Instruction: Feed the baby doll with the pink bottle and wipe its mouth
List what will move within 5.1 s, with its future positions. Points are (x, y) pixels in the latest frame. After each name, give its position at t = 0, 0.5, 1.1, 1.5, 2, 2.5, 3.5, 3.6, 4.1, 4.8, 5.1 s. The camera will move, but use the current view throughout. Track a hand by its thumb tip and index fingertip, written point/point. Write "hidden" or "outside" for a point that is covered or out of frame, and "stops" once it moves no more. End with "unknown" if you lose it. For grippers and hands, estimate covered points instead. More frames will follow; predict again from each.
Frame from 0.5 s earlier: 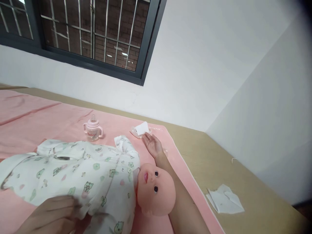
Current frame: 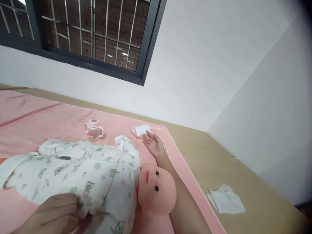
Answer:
white tissue: (142, 130) (158, 135) (138, 150) (135, 149) (133, 171) (138, 185) (136, 173) (136, 174) (140, 167) (142, 165) (142, 177)
right hand: (153, 133)/(148, 131) (159, 132)/(159, 130) (155, 142)/(147, 138) (144, 142)/(141, 136) (151, 145)/(150, 143) (150, 149)/(147, 149) stops

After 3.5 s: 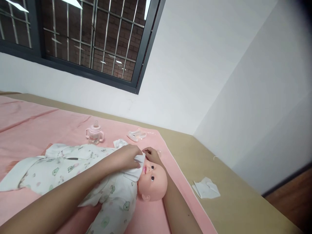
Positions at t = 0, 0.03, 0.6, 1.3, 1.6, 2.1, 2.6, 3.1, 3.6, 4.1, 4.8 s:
white tissue: (137, 167) (137, 167) (140, 163) (141, 160) (142, 169) (142, 167) (140, 161) (139, 159) (142, 166) (141, 163) (142, 158)
left hand: (136, 164)/(133, 161) (136, 164)/(133, 161) (136, 161)/(136, 163) (137, 159)/(136, 161) (137, 167)/(136, 167) (136, 164)/(135, 163) (135, 161)/(133, 161) (133, 159)/(133, 162) (135, 167)/(133, 170) (133, 161)/(133, 165) (132, 157)/(135, 161)

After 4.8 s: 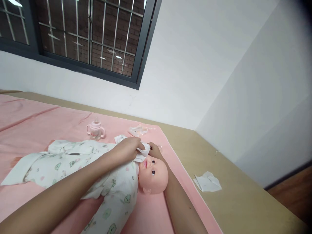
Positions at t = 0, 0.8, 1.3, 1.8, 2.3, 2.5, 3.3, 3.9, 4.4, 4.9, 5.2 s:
white tissue: (142, 153) (144, 159) (143, 154) (134, 145) (136, 137) (138, 141) (148, 130) (140, 126) (140, 129) stops
clear bottle cap: (160, 148) (160, 148) (160, 148) (160, 148) (160, 148) (160, 148) (160, 148) hidden hidden hidden (158, 141)
left hand: (133, 152)/(136, 156) (135, 159)/(135, 160) (135, 156)/(134, 157) (132, 142)/(139, 142) (134, 146)/(138, 131) (138, 144)/(138, 133) (96, 113)/(93, 113) (96, 126)/(93, 119) (96, 131)/(95, 127) (96, 134)/(93, 128) (97, 134)/(93, 127)
right hand: (147, 149)/(144, 147) (147, 148)/(144, 147) (147, 149)/(144, 147) (151, 136)/(148, 135) (142, 136)/(137, 137) (146, 137)/(140, 136) (148, 126)/(146, 123) (143, 129)/(144, 122) (146, 130)/(146, 123) (158, 140)/(157, 135) (158, 146)/(160, 138)

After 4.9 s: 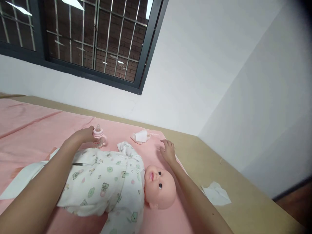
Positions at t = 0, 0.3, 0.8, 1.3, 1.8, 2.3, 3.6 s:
pink baby bottle with handles: (98, 136) (99, 136) (99, 135) (99, 136) (99, 133) (126, 133) (172, 144)
clear bottle cap: hidden (162, 149) (163, 153) (164, 153) (164, 153) (170, 140) (181, 137)
left hand: (98, 141)/(95, 134) (100, 141)/(96, 134) (101, 140)/(97, 132) (102, 140)/(100, 134) (103, 135)/(100, 128) (127, 137)/(125, 118) outside/(191, 233)
right hand: (162, 148)/(160, 142) (162, 154)/(164, 145) (158, 156)/(167, 146) (159, 156)/(166, 146) (158, 156)/(168, 147) (166, 138)/(171, 132) (170, 141)/(178, 130)

